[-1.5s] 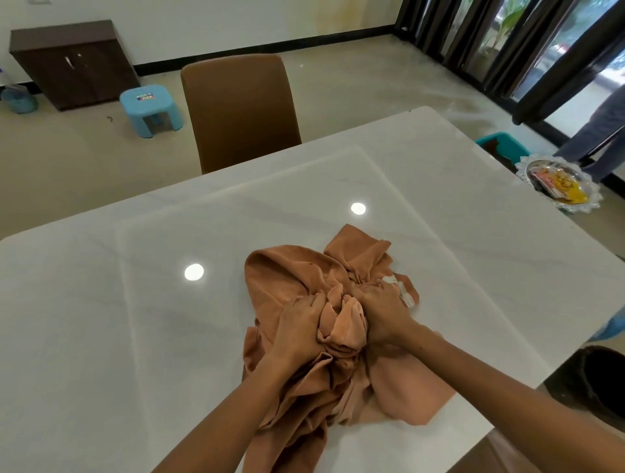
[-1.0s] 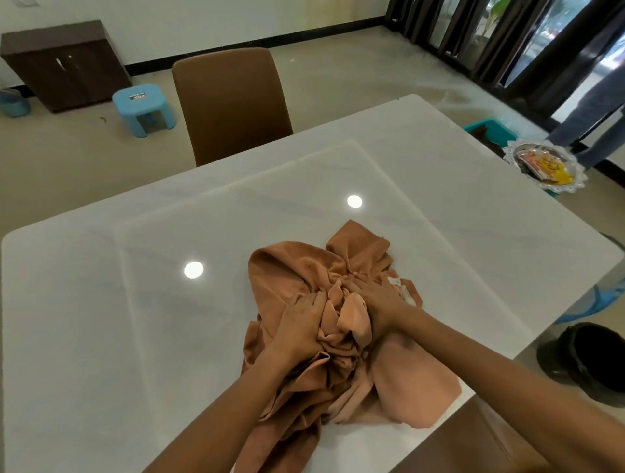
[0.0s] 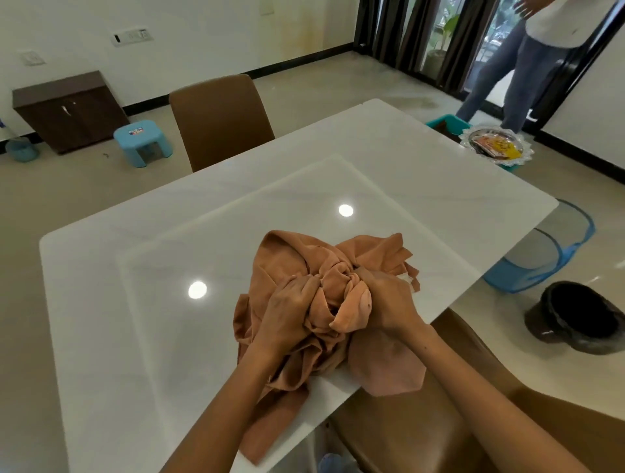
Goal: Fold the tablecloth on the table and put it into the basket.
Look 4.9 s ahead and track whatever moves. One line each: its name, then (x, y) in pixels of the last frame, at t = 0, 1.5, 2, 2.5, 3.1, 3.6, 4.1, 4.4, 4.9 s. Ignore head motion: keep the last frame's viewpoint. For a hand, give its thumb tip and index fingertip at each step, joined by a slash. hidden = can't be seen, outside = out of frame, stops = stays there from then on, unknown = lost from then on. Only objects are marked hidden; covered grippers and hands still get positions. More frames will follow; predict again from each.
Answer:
peach-orange tablecloth: (332, 312) (609, 376) (622, 302) (623, 246) (614, 211) (597, 230) (567, 251) (548, 254) (529, 256)
left hand: (329, 304)/(323, 284) outside outside outside outside outside (607, 206)/(594, 187) (576, 202)/(564, 186) (569, 206)/(546, 208)
right hand: (347, 296)/(351, 281) outside unknown

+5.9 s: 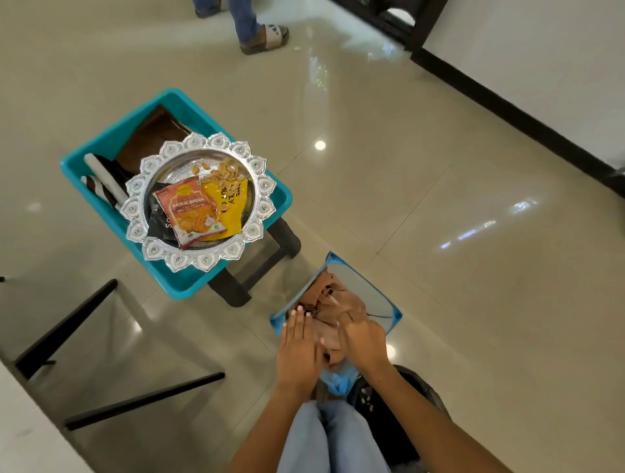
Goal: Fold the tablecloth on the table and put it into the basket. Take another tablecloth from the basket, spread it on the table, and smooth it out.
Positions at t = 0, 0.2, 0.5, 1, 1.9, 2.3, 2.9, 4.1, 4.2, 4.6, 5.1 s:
brown and white leaf-print tablecloth: (145, 146) (145, 146) (145, 146) (145, 146) (145, 146) (145, 146) (159, 170) outside outside outside outside
left hand: (319, 333)/(310, 329) (316, 326)/(301, 299) (223, 323)/(196, 263) outside outside (9, 179)/(21, 185) (38, 193)/(46, 198) outside outside outside outside
right hand: (341, 342)/(345, 336) (347, 303)/(342, 306) (252, 271)/(248, 266) (11, 288)/(11, 284) (35, 134)/(40, 138) (65, 180)/(96, 153) (83, 188)/(98, 183) outside outside outside outside

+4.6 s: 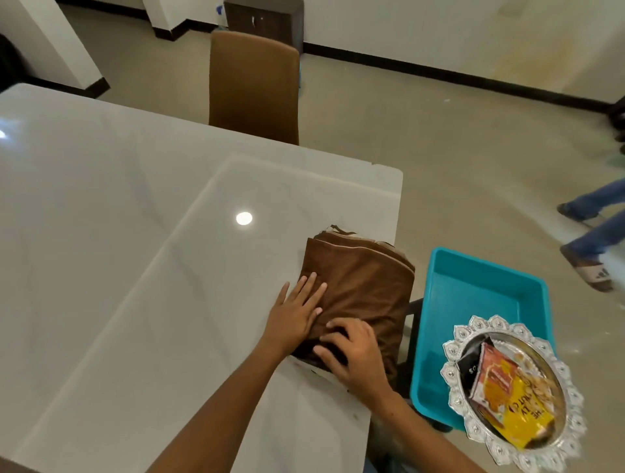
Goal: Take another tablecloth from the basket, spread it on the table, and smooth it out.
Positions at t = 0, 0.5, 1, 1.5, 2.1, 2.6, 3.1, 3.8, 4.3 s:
brown and white leaf-print tablecloth: (353, 302) (298, 316) (246, 322) (248, 317) (245, 286) (244, 280) (213, 242) (211, 288) (211, 288)
left hand: (316, 302)/(316, 289) (247, 326)/(247, 307) (200, 341)/(201, 329) (210, 340)/(208, 318) (221, 366)/(223, 307) (199, 311)/(216, 281) (95, 215)/(117, 195) (156, 294)/(154, 272) (167, 276)/(164, 252)
right hand: (316, 343)/(320, 331) (268, 345)/(282, 310) (221, 354)/(230, 319) (228, 342)/(231, 313) (234, 305)/(251, 291) (248, 348)/(287, 312) (232, 223)/(221, 205) (210, 321)/(235, 296) (217, 301)/(237, 274)

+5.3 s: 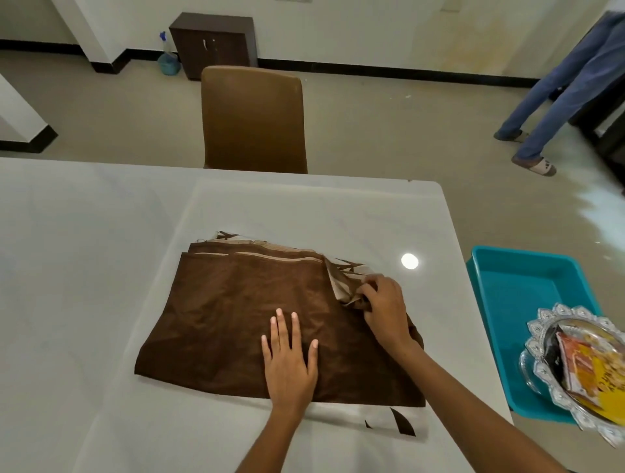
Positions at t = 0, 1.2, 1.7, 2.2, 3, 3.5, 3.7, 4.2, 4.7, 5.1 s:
brown and white leaf-print tablecloth: (283, 322) (233, 352) (210, 341) (210, 341) (203, 330) (202, 326) (204, 323) (164, 300) (174, 291) (155, 295)
left hand: (313, 341)/(292, 318) (89, 388)/(62, 355) (211, 334)/(192, 314) (233, 333)/(217, 315) (201, 325)/(196, 305) (188, 323)/(184, 302) (195, 319)/(189, 304) (167, 302)/(163, 284) (139, 301)/(121, 286) (214, 310)/(202, 294)
right hand: (364, 299)/(361, 293) (318, 334)/(331, 304) (283, 333)/(289, 303) (292, 322)/(305, 291) (250, 344)/(260, 310) (295, 339)/(306, 307) (306, 338)/(321, 312) (228, 312)/(229, 306) (328, 310)/(329, 284) (304, 335)/(328, 291)

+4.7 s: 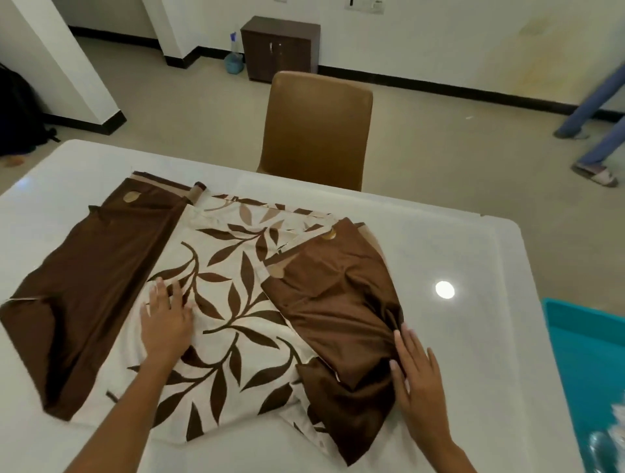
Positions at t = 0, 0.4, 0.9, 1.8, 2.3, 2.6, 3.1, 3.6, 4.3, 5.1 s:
brown and white leaf-print tablecloth: (229, 307) (215, 313) (230, 350) (243, 326) (241, 329) (236, 333) (240, 331) (214, 332) (266, 302) (342, 323)
left hand: (187, 304)/(172, 285) (262, 330)/(250, 308) (197, 323)/(183, 314) (322, 320)/(304, 292) (299, 310)/(273, 285) (311, 329)/(292, 305) (311, 326)/(291, 302) (263, 310)/(223, 292) (351, 306)/(343, 280) (368, 386)/(363, 362)
right hand: (391, 359)/(393, 327) (359, 380)/(392, 336) (435, 365)/(419, 351) (380, 280)/(389, 259) (333, 392)/(353, 394) (342, 297)/(338, 276) (369, 277)/(389, 255) (316, 413)/(314, 400) (383, 343)/(386, 317) (395, 390)/(405, 377)

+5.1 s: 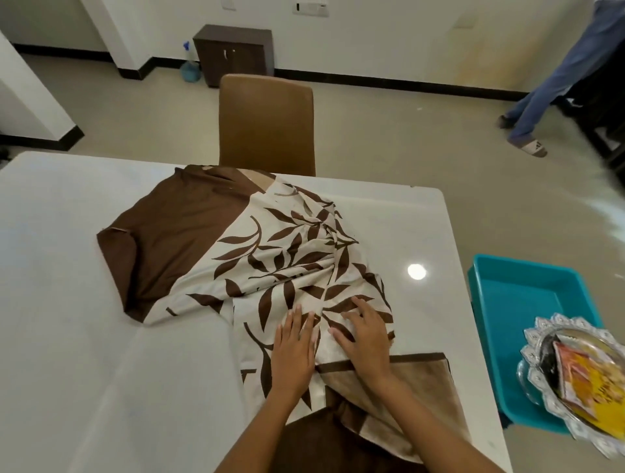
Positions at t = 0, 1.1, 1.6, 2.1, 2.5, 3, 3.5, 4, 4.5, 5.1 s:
brown and white leaf-print tablecloth: (288, 283) (288, 286) (287, 280) (163, 301) (149, 301) (122, 297) (97, 331) (152, 296) (148, 296) (170, 296)
left hand: (310, 329)/(309, 314) (329, 295)/(322, 290) (294, 282)/(305, 291) (125, 316)/(94, 302) (178, 351)/(163, 336) (158, 353)/(139, 332) (111, 332)/(90, 323) (174, 289)/(169, 272) (116, 293)/(135, 285) (128, 300)/(109, 291)
right hand: (333, 329)/(342, 320) (361, 314)/(359, 316) (361, 317)/(358, 304) (264, 339)/(262, 323) (224, 299)/(246, 274) (156, 250)/(150, 238) (150, 313)/(151, 296) (202, 325)/(208, 290) (147, 350)/(132, 347) (205, 299)/(206, 284)

